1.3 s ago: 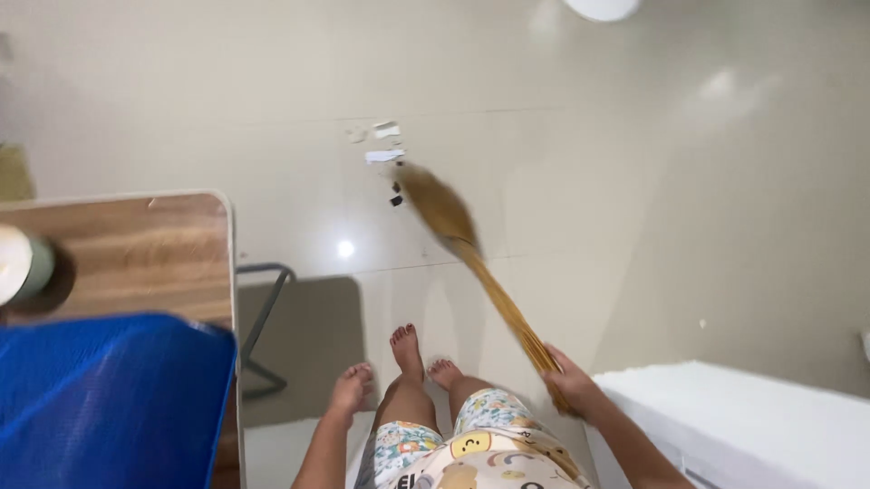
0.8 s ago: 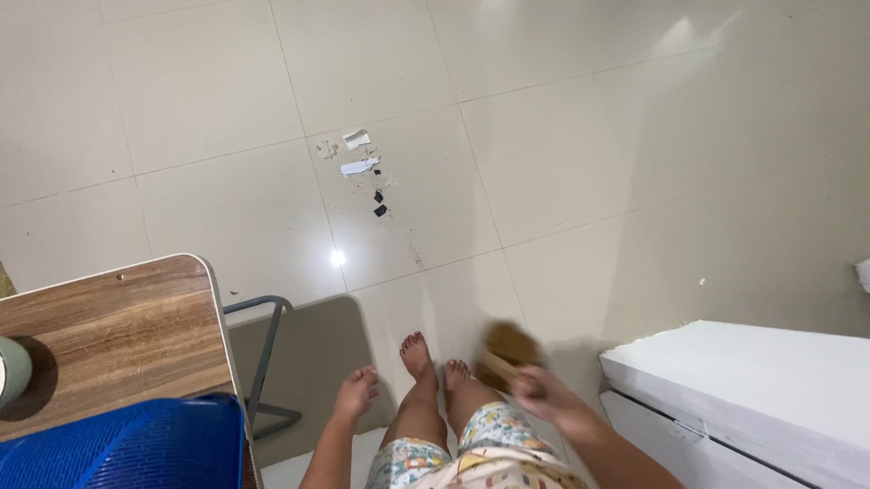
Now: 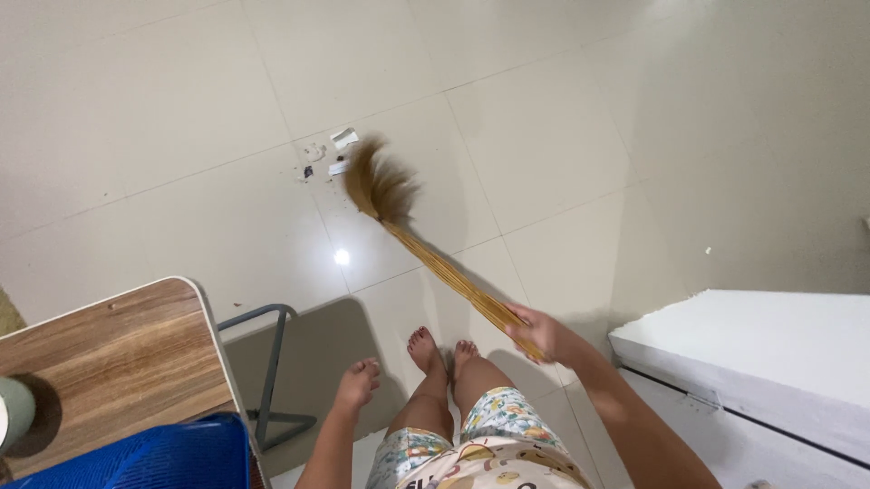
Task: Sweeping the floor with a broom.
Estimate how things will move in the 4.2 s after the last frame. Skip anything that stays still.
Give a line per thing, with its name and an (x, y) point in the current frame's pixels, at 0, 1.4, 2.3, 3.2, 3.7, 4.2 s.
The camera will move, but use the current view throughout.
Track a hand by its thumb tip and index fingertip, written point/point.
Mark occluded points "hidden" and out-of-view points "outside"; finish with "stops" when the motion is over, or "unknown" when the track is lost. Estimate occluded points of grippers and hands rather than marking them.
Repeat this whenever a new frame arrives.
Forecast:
straw broom: (415, 244) (604, 246) (625, 256) (610, 364) (647, 268) (688, 252)
pile of paper scraps and debris: (333, 158) (355, 162) stops
left hand: (376, 363)/(378, 360) (537, 305)/(529, 301) (561, 296)/(549, 291) (494, 312)/(484, 305) (498, 299)/(487, 294) (565, 276)/(551, 272)
right hand: (506, 324)/(495, 308) (645, 362)/(644, 343) (651, 355)/(653, 336) (603, 417)/(595, 413) (658, 376)/(655, 363) (652, 302)/(644, 307)

